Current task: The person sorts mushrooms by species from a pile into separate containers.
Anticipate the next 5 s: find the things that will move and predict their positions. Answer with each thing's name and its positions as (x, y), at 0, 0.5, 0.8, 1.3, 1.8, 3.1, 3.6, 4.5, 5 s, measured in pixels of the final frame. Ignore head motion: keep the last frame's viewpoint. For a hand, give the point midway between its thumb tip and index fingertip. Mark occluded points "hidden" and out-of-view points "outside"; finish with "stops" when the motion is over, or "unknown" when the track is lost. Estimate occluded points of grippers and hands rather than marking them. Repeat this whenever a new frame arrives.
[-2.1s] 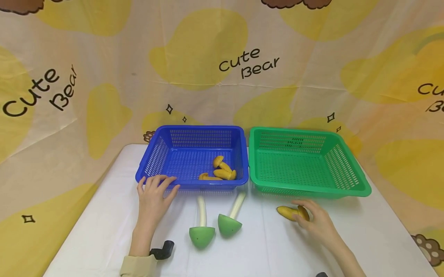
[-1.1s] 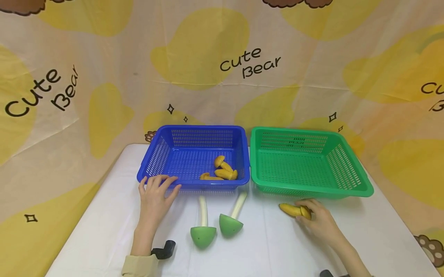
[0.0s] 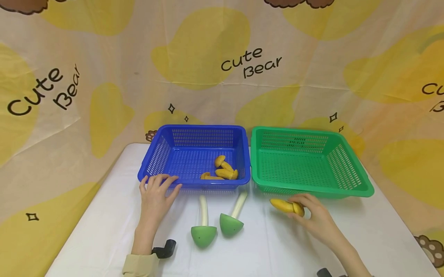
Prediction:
yellow-brown toy mushroom: (287, 206) (280, 198) (272, 190) (254, 177) (236, 165) (216, 162) (212, 169) stops
right hand: (287, 209) (279, 201) (271, 192) (253, 178) (234, 166) (212, 160) (212, 160) (224, 162) (237, 165)

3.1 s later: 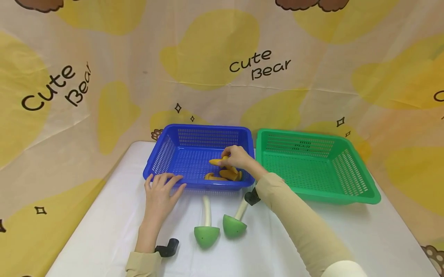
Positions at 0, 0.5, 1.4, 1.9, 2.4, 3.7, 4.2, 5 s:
left hand: (181, 182) (181, 182) (181, 182) (181, 181) (183, 178) (236, 210) (240, 220) (239, 225)
right hand: (217, 161) (217, 161) (230, 164) (243, 166) (256, 175) (301, 193) (320, 192) (334, 196)

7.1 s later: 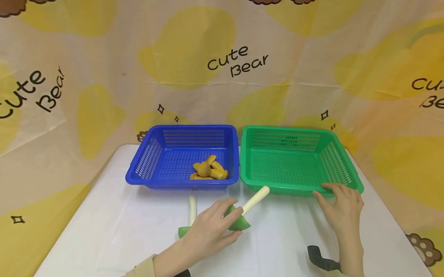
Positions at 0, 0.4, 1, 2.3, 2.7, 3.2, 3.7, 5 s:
green-capped mushroom with white stem: (243, 211) (253, 206) (272, 192) (278, 169) (277, 169) (274, 172) (268, 177) (268, 177)
left hand: (239, 222) (250, 217) (268, 201) (274, 170) (271, 168) (268, 168) (267, 168) (251, 189)

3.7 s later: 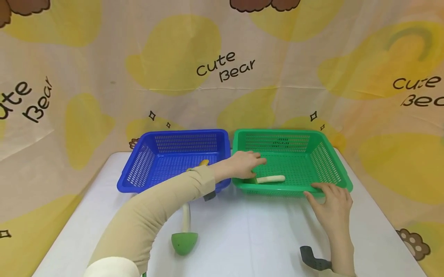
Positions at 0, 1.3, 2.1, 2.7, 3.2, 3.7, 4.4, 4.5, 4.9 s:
green-capped mushroom with white stem: (185, 232) (185, 232) (185, 232) (185, 232) (182, 232) (185, 232) (193, 232) (197, 231) (209, 229)
left hand: (258, 170) (242, 192) (217, 216) (195, 219) (186, 220) (184, 224) (190, 221) (193, 221) (205, 220)

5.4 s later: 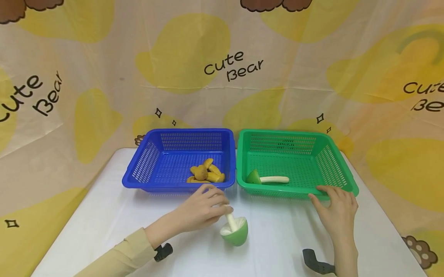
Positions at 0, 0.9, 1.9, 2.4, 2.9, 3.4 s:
green-capped mushroom with white stem: (232, 223) (258, 197) (282, 176) (282, 170) (278, 170) (274, 155)
left hand: (224, 212) (250, 186) (273, 167) (272, 163) (268, 166) (266, 166)

